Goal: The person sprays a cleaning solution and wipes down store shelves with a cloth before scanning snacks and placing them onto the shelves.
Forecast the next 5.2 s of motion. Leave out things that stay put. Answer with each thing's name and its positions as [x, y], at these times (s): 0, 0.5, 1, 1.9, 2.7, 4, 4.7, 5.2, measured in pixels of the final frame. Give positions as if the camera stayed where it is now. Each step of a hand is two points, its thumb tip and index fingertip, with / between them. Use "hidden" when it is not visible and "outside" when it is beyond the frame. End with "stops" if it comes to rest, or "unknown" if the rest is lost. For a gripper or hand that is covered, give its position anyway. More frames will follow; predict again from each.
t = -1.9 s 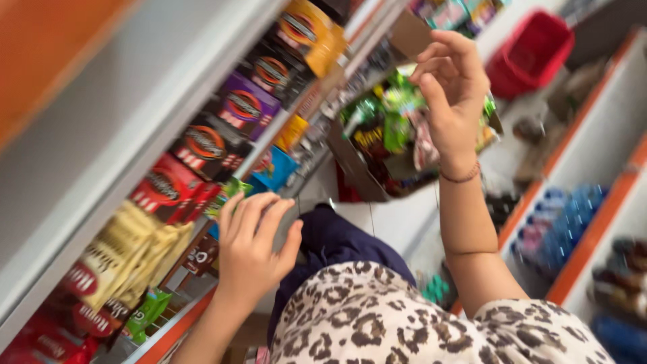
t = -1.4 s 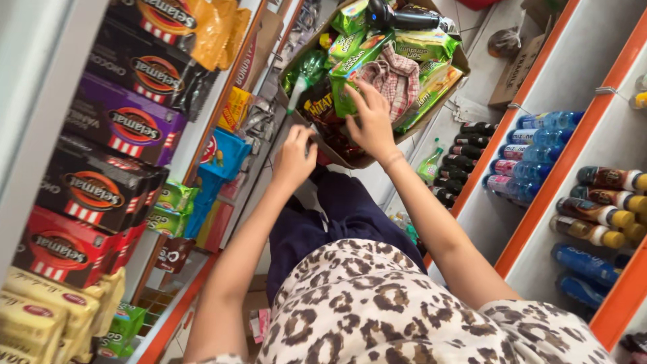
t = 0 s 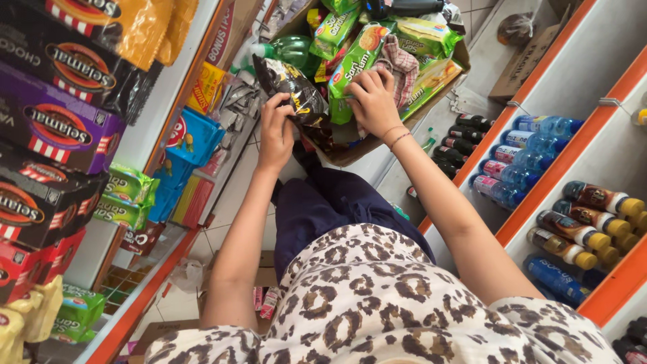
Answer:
black Chitato chip bag: [290, 89] [269, 80] [252, 85] hidden hidden hidden hidden hidden
black Chitato chip bag: hidden hidden hidden hidden hidden hidden [311, 149] [309, 116]
left hand: [289, 119]/[291, 111] [289, 105]/[284, 97] [239, 178]/[109, 109] unknown
right hand: [350, 103]/[348, 93] [291, 122]/[318, 65] [270, 149]/[278, 81] unknown

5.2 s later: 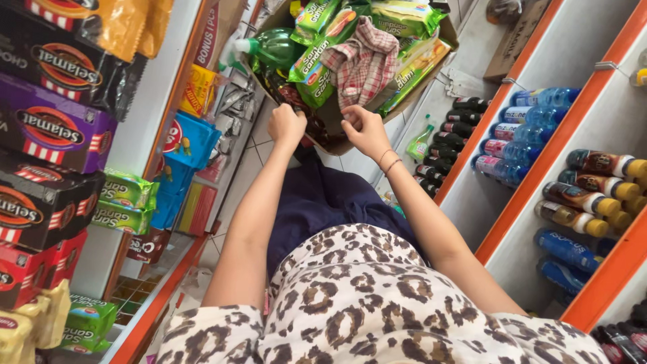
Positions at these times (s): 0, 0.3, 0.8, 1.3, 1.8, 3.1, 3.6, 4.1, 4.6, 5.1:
black Chitato chip bag: [293, 99] [290, 99] [360, 116] [450, 123] [444, 132] [445, 92] [429, 90] [385, 68] [398, 68] [379, 51]
red and white checked cloth: [362, 63] [362, 63] [362, 63] [374, 48] [345, 17] [372, 23] stops
olive green cloth: hidden hidden hidden [395, 91] [395, 91] [426, 28] [397, 55] [329, 127] [359, 123] [372, 99]
left hand: [301, 111]/[292, 115] [291, 117]/[285, 122] [317, 165]/[317, 155] [375, 84]/[393, 60] [346, 52]/[356, 27] [440, 68]/[432, 20] [412, 98]/[406, 55] [294, 97]/[316, 74] [383, 157]/[414, 143] [400, 149]/[390, 111]
right hand: [344, 122]/[344, 113] [339, 121]/[339, 113] [390, 97]/[357, 95] [462, 118]/[480, 111] [467, 126]/[472, 123] [464, 109]/[442, 77] [457, 83]/[429, 61] [467, 60]/[437, 33] [447, 55]/[417, 52] [408, 105]/[399, 76]

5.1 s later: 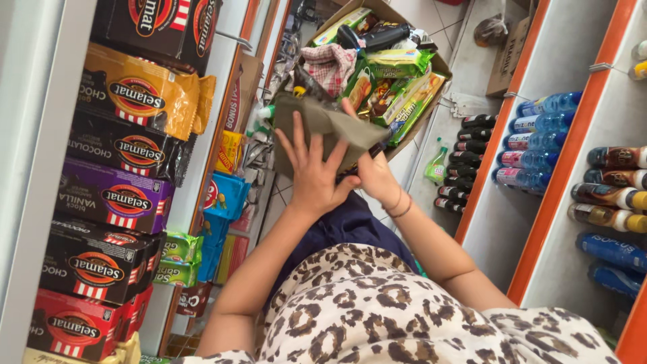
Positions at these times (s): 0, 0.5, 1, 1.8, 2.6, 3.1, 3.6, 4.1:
black Chitato chip bag: [315, 91] [313, 71] [367, 70] [392, 113] [346, 69] [346, 81] [324, 93] [345, 77]
red and white checked cloth: [330, 67] [330, 67] [330, 67] [264, 85] [321, 114] [318, 141] [262, 124] [334, 141]
olive green cloth: [326, 131] [338, 118] [344, 123] [320, 141] hidden hidden hidden hidden
left hand: [355, 179]/[341, 142] [368, 157]/[363, 120] [355, 156]/[367, 141] [290, 93]/[245, 60] [354, 162]/[358, 133] [360, 169]/[355, 152] [312, 152]/[293, 127] [358, 187]/[375, 165]
right hand: [356, 135]/[347, 107] [372, 119]/[355, 105] [415, 75]/[378, 72] [443, 103]/[413, 93] [383, 86]/[346, 84] [399, 69]/[362, 55] [393, 58]/[359, 56] [385, 64]/[355, 69]

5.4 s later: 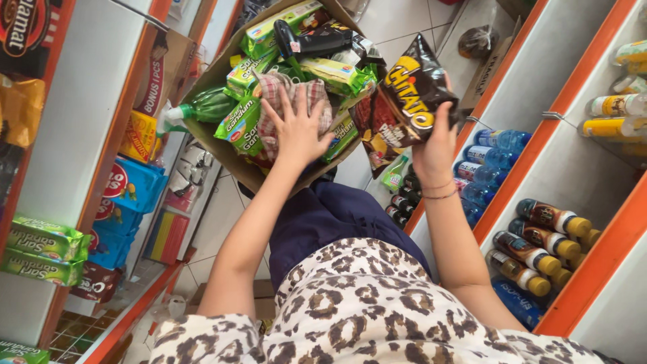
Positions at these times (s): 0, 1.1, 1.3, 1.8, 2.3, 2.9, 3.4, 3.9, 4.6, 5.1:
black Chitato chip bag: [404, 104] [408, 105] [404, 109] [405, 80] [394, 65] [406, 73] [295, 86] [134, 197] hidden hidden
red and white checked cloth: [293, 113] [315, 107] stops
black barcode scanner: [308, 41] [310, 72] [314, 75] [334, 95] [374, 156] [305, 87] [306, 100] [307, 120] stops
left hand: [333, 134]/[324, 101] [313, 64]/[319, 80] [316, 68]/[320, 84] [347, 115]/[334, 100] [379, 172]/[370, 157] [316, 108]/[291, 84] [325, 144]/[268, 111] [148, 253]/[61, 219] unknown
right hand: [448, 100]/[445, 75] [412, 123]/[420, 104] [411, 123]/[416, 106] [411, 95]/[416, 79] [402, 74]/[405, 61] [402, 87]/[422, 68] [360, 147]/[330, 110] [189, 249]/[157, 160] unknown

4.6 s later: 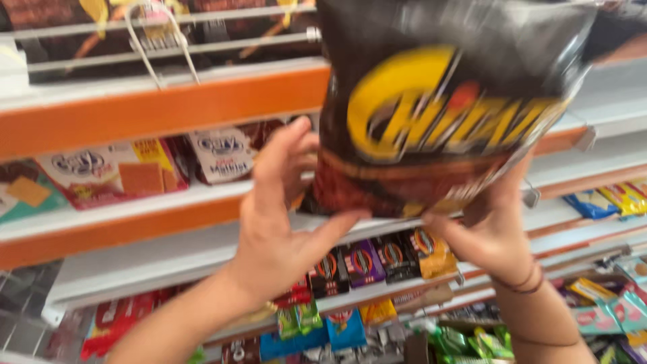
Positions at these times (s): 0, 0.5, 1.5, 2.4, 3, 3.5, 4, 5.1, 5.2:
black Chitato chip bag: [445, 111] outside outside hidden hidden hidden hidden hidden hidden
black Chitato chip bag: [592, 358] [592, 358] [592, 358] [592, 358] [592, 358] [592, 358] [576, 352] [637, 329] [624, 331]
light green biscuit pack: outside outside outside outside outside [545, 357] [537, 360] hidden hidden
left hand: [363, 215]/[303, 118] outside outside [395, 139]/[407, 118] outside/[519, 359] outside outside [576, 363]/[553, 325] outside/[551, 324]
right hand: [429, 216]/[513, 121] outside outside [632, 120]/[643, 115] outside outside outside outside/[638, 339] outside/[616, 327]

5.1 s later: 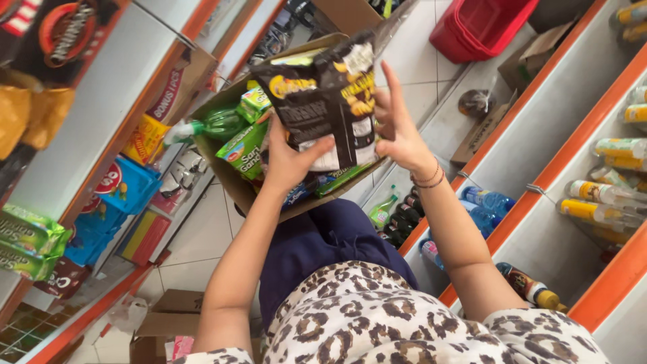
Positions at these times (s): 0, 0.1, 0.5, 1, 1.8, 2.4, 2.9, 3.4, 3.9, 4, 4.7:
black Chitato chip bag: [323, 106] [310, 119] [175, 148] outside hidden hidden hidden hidden hidden hidden hidden
light green biscuit pack: hidden hidden [278, 188] [278, 188] [278, 188] [278, 188] [278, 188] [278, 188] [278, 188] [278, 188] [338, 104]
left hand: [332, 141]/[306, 107] [323, 157]/[295, 114] [250, 184]/[188, 139] outside unknown
right hand: [376, 150]/[384, 71] [332, 156]/[360, 71] [272, 168]/[294, 113] [133, 212]/[107, 98] unknown

